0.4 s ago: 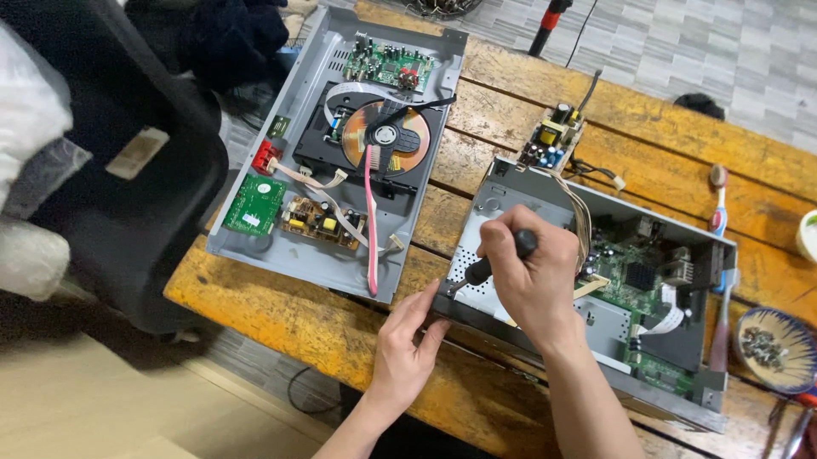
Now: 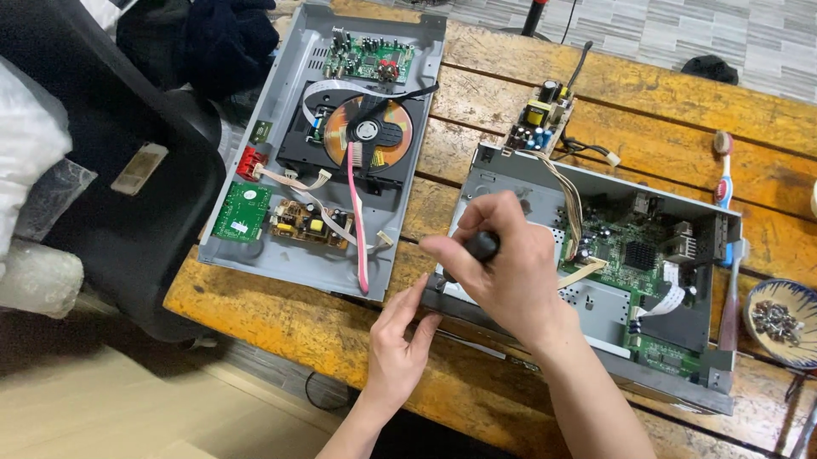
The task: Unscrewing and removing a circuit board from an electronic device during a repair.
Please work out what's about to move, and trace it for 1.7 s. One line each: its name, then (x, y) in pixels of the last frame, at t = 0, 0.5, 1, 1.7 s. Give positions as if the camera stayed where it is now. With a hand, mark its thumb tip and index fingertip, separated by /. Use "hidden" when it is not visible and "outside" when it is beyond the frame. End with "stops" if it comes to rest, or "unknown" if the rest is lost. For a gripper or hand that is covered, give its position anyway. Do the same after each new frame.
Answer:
black-handled screwdriver: (477, 249) (463, 244) (453, 253) (460, 239)
left hand: (435, 318)/(424, 276) (437, 311)/(423, 265) (438, 268)/(439, 274) (441, 265)/(450, 254)
right hand: (427, 247)/(469, 230) (428, 234)/(467, 228) (425, 239)/(444, 237) (428, 218)/(460, 235)

